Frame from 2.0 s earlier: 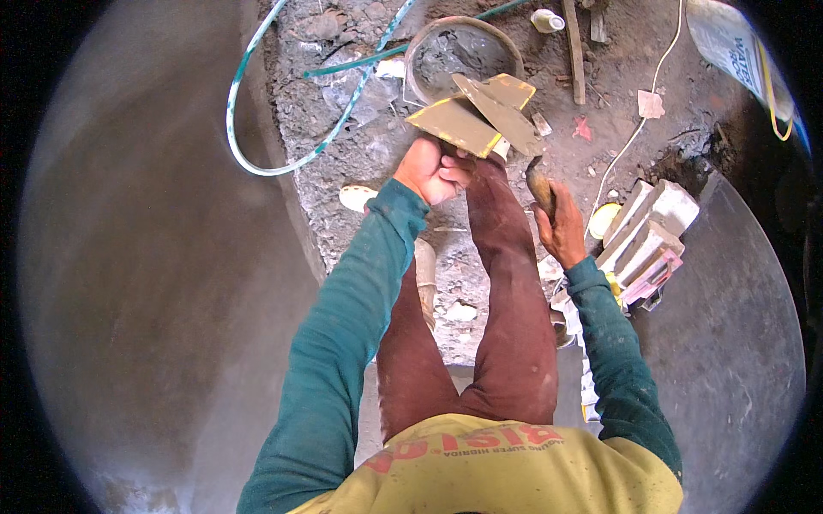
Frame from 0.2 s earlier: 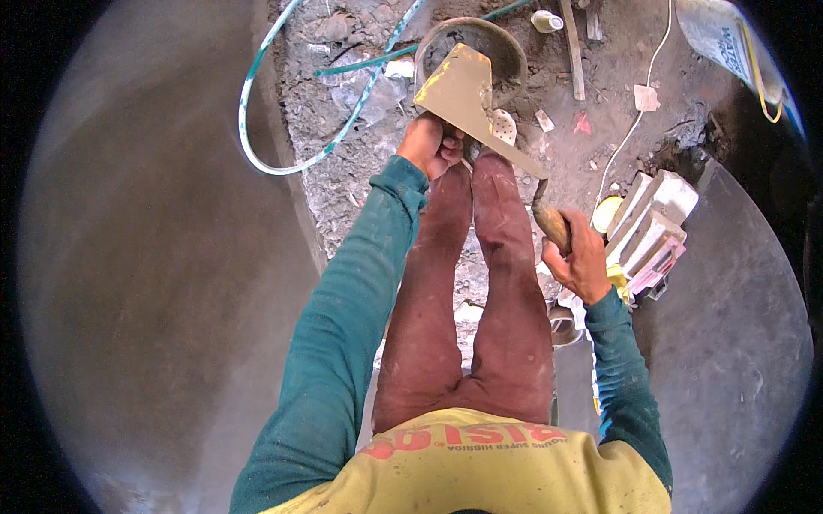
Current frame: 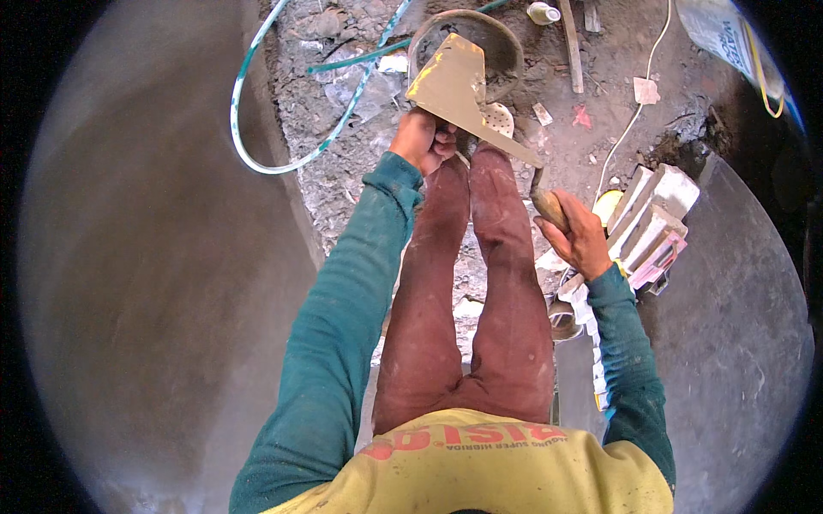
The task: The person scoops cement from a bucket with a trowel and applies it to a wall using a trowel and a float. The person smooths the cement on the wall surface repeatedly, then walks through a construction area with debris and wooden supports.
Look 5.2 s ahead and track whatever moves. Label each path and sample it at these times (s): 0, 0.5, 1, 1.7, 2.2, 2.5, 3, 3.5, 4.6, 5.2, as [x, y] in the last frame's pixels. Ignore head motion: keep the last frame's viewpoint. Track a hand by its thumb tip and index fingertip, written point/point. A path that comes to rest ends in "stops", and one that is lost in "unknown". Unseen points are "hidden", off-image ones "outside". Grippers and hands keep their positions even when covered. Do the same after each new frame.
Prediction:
pointed steel trowel with wooden handle: [517, 150] [491, 60] [511, 92] [533, 169] [506, 91] [500, 68] [505, 98] [512, 169] [500, 150] [481, 155]
large yellow plastering float: [450, 80] [439, 93] [438, 88] [446, 73] [450, 79] [429, 85] [436, 81] [428, 81] [456, 86] [458, 89]
left hand: [434, 107]/[446, 107] [430, 130]/[433, 116] [425, 105]/[436, 107] [436, 91]/[437, 94] [429, 104]/[441, 103] [414, 110]/[424, 110] [418, 100]/[431, 109] [416, 97]/[439, 97] [434, 111]/[444, 115] [435, 117]/[445, 122]
right hand: [543, 220]/[551, 187] [499, 108]/[511, 98] [531, 166]/[525, 160] [576, 222]/[556, 237] [527, 157]/[534, 136] [505, 124]/[516, 117] [522, 163]/[533, 144] [516, 201]/[531, 177] [529, 217]/[537, 182] [515, 208]/[521, 175]

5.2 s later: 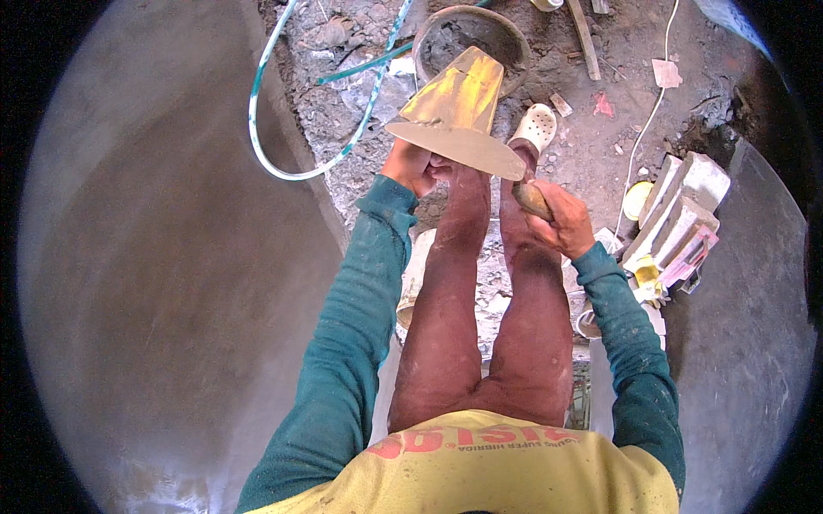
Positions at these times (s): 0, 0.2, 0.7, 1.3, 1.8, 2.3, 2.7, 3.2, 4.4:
pointed steel trowel with wooden handle: [492, 158] [514, 89] [532, 86] [546, 160] [521, 69] [521, 78] [525, 100] [520, 108] [524, 314]
large yellow plastering float: [458, 94] [462, 113] [436, 114] [436, 82] [440, 105] [438, 62] [438, 47] [431, 53] [431, 53]
left hand: [439, 123]/[448, 128] [436, 139]/[446, 143] [418, 132]/[434, 139] [424, 101]/[438, 109] [416, 141]/[428, 133] [420, 105]/[400, 87] [428, 94]/[406, 86] [408, 134]/[392, 114] [371, 247]/[356, 227]
right hand: [531, 211]/[535, 177] [533, 156]/[542, 129] [565, 150]/[542, 162] [564, 244]/[555, 237] [522, 122]/[536, 116] [518, 137]/[531, 142] [519, 156]/[521, 164] [505, 166]/[510, 173] [502, 321]/[490, 318]

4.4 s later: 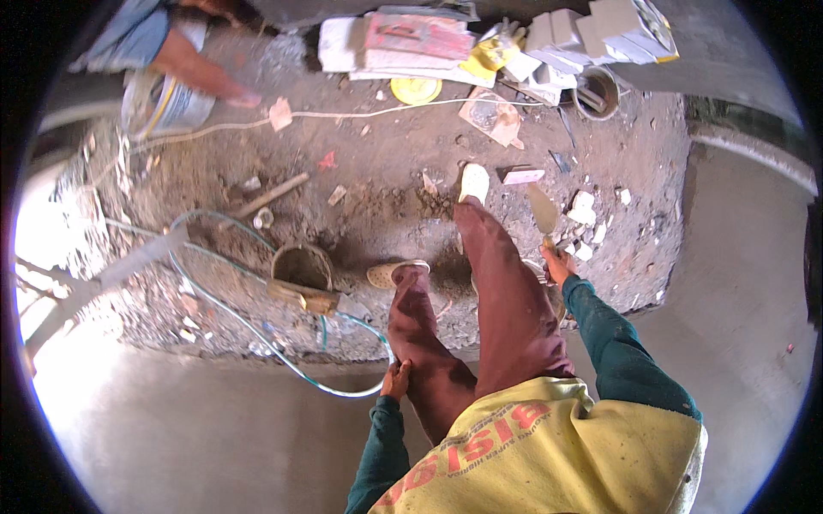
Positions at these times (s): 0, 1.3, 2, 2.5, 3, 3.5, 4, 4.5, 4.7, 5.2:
pointed steel trowel with wooden handle: [544, 216] [561, 268] [583, 263] [580, 268] [605, 228] [469, 191] [427, 210] [447, 173] [425, 165] [436, 183]
small pale rectangular float: hidden [596, 102] [588, 101] [585, 101] [597, 134] [441, 154] [376, 202] [377, 222] [387, 232] [384, 261]
left hand: [408, 361]/[404, 362] [412, 167]/[402, 177] [581, 98]/[568, 97] [567, 108]/[570, 100] [578, 137]/[575, 134] [443, 178]/[433, 160] [400, 220]/[390, 210] [387, 222]/[378, 225] [394, 233]/[383, 231] [395, 260]/[370, 259]
right hand: [540, 247]/[543, 256] [544, 282]/[533, 292] [585, 278]/[579, 288] [584, 285]/[580, 294] [601, 234]/[603, 229] [512, 222]/[507, 199] [474, 203]/[461, 182] [494, 153]/[471, 146] [472, 146]/[455, 136] [476, 152]/[450, 143]

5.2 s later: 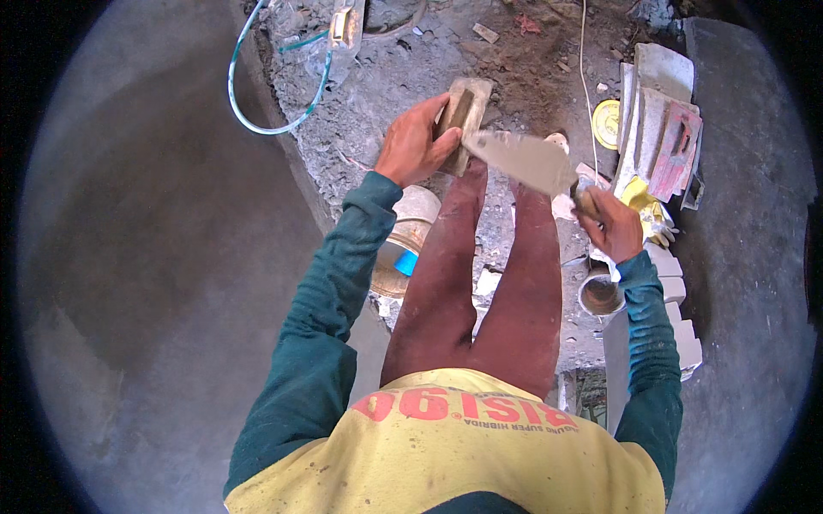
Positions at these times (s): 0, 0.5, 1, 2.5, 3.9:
pointed steel trowel with wooden handle: [543, 167] [560, 131] [538, 129] [568, 119] [562, 132]
small pale rectangular float: [460, 123] [446, 126] [456, 125] [436, 128] [419, 126]
left hand: [456, 132]/[448, 97] [434, 148]/[435, 108] [444, 154]/[449, 112] [419, 154]/[433, 129] [407, 146]/[434, 131]
right hand: [582, 214]/[589, 187] [589, 190]/[598, 167] [549, 196]/[557, 176] [564, 199]/[561, 193] [556, 191]/[568, 176]

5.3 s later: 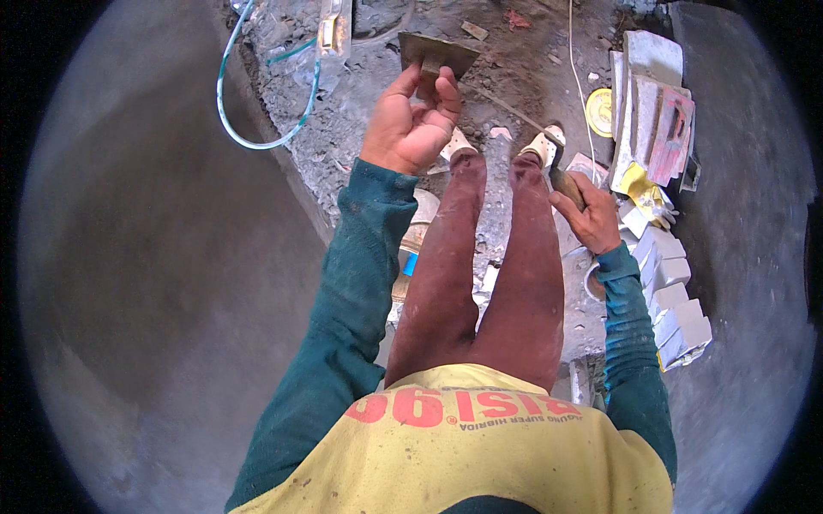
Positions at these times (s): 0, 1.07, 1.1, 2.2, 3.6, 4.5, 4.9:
pointed steel trowel with wooden handle: [538, 128] [522, 122] [521, 121] [500, 105] [563, 105] [608, 76] [473, 9]
small pale rectangular float: [437, 57] [406, 81] [405, 80] [341, 83] outside [404, 41] [349, 85]
left hand: [409, 66]/[429, 66] [414, 83]/[428, 73] [414, 83]/[427, 74] [384, 110]/[357, 83] [456, 12]/outside [423, 51]/[397, 38] [364, 93]/[344, 87]
right hand: [554, 197]/[559, 178] [517, 206]/[527, 191] [515, 205]/[526, 191] [506, 218]/[507, 203] [564, 181]/[578, 153] [606, 78]/[617, 77] [489, 32]/[507, 32]

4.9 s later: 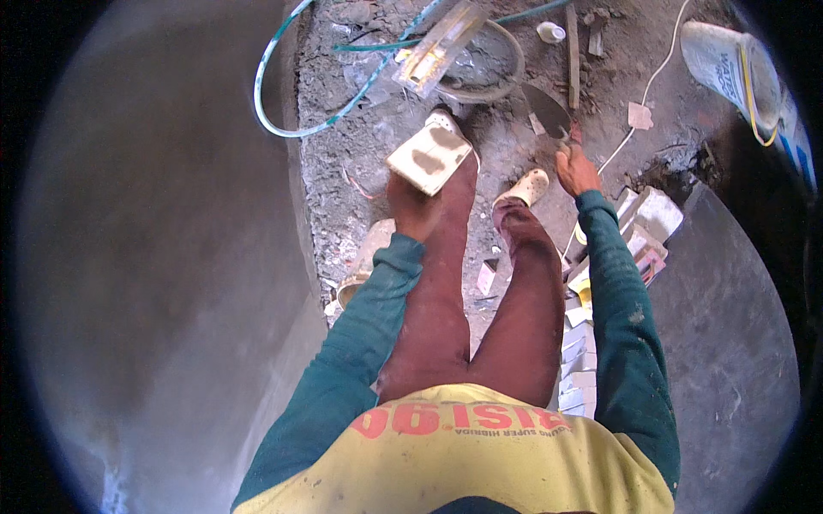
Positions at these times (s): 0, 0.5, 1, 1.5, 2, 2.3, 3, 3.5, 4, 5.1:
pointed steel trowel with wooden handle: [554, 120] [514, 80] [495, 73] [500, 78] [516, 89] [523, 107] [524, 86] [416, 342] hidden [161, 494]
small pale rectangular float: [430, 158] [359, 164] [373, 157] [385, 152] [409, 108] [434, 105] [395, 119] [297, 169] [81, 421] hidden
left hand: [442, 177]/[424, 156] [374, 177]/[360, 164] [385, 169]/[372, 157] [400, 163]/[385, 151] [418, 128]/[409, 105] [407, 111]/[429, 97] [358, 124]/[402, 98] [270, 179]/[295, 156] [123, 454]/[148, 504] [160, 498]/[160, 489]
right hand: [556, 154]/[565, 153] [507, 93]/[521, 97] [502, 83]/[503, 96] [513, 100]/[508, 109] [545, 135]/[538, 135] [556, 173]/[558, 139] [528, 116]/[537, 98] [392, 119]/[351, 108] unknown

